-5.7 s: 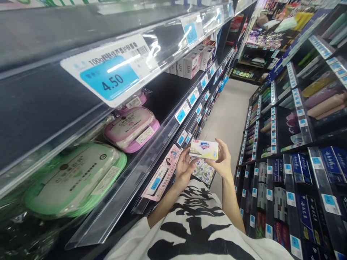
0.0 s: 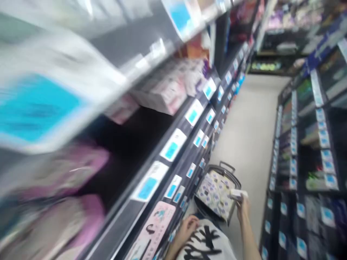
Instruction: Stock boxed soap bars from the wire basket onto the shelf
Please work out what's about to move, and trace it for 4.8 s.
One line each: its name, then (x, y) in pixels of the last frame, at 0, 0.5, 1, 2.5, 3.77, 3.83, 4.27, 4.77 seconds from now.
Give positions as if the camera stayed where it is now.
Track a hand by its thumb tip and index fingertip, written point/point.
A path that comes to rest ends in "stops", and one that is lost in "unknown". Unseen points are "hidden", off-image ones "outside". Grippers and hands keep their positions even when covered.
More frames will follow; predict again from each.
white and green soap box: (234, 198) (251, 161) (212, 205) (199, 205) (207, 198) (206, 198) (201, 205) (209, 209)
left hand: (198, 223)/(198, 223) (217, 212)/(221, 205) (197, 228)/(192, 176) (183, 201)/(211, 192) (196, 224)/(203, 195) (195, 223)/(201, 193) (210, 222)/(196, 200) (205, 226)/(201, 221)

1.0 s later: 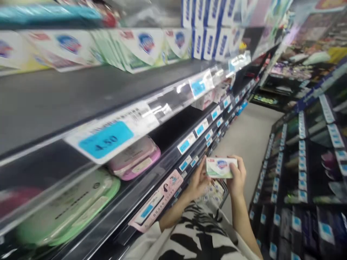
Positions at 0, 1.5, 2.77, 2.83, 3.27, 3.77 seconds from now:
white and green soap box: (221, 168) (210, 171) (217, 166) (216, 166) (210, 172) (215, 175)
left hand: (210, 178)/(205, 155) (198, 168)/(217, 168) (207, 180)/(211, 169) (207, 179)/(209, 167) (214, 186)/(206, 170) (209, 189)/(210, 181)
right hand: (231, 161)/(228, 158) (208, 178)/(211, 159) (218, 163)/(221, 159) (217, 164)/(221, 158) (223, 161)/(218, 158) (219, 160)/(211, 163)

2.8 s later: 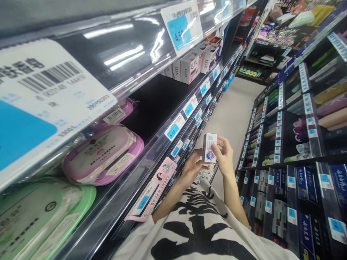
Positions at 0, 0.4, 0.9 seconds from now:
white and green soap box: (210, 147) (204, 154) (210, 156)
left hand: (202, 162)/(203, 149) (208, 166)/(200, 152) (204, 170)/(205, 162)
right hand: (211, 145)/(214, 138) (216, 141)/(211, 138) (213, 141)/(204, 144)

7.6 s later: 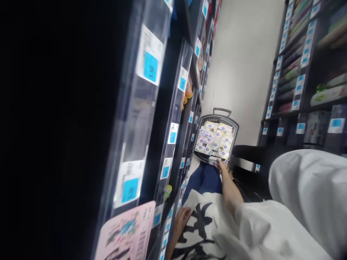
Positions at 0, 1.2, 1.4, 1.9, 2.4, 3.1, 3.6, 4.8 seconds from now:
white and green soap box: (215, 161) (242, 175) outside (185, 246) (189, 247) outside (217, 258) outside
left hand: (191, 211)/(194, 211) (207, 221)/(212, 205) (200, 245)/(199, 202) (188, 253)/(184, 193) (189, 256)/(191, 194) outside/(172, 197) outside/(171, 250) outside/(192, 217)
right hand: (216, 157)/(219, 161) (243, 132)/(193, 134) unknown

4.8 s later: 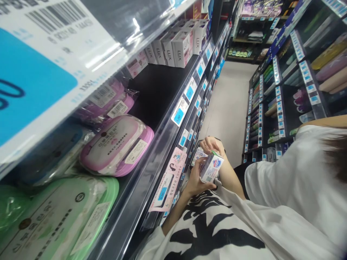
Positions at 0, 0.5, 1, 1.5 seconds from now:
white and green soap box: (211, 168) (207, 162) (204, 161) (198, 156)
left hand: (216, 189)/(206, 158) (206, 165)/(207, 157) (197, 159)/(205, 159) (202, 162)/(194, 153)
right hand: (225, 160)/(211, 148) (213, 158)/(198, 148) (199, 145)/(196, 141) (208, 167)/(195, 154)

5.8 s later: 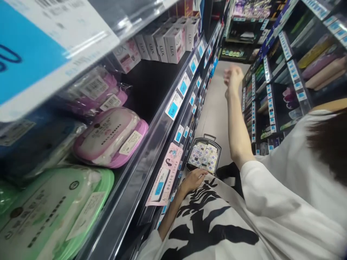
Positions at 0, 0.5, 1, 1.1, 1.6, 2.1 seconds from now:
left hand: (205, 176)/(209, 175) (194, 185)/(198, 185) (186, 195)/(190, 195) (186, 196)/(189, 196) (181, 204)/(186, 206) (184, 201)/(188, 203)

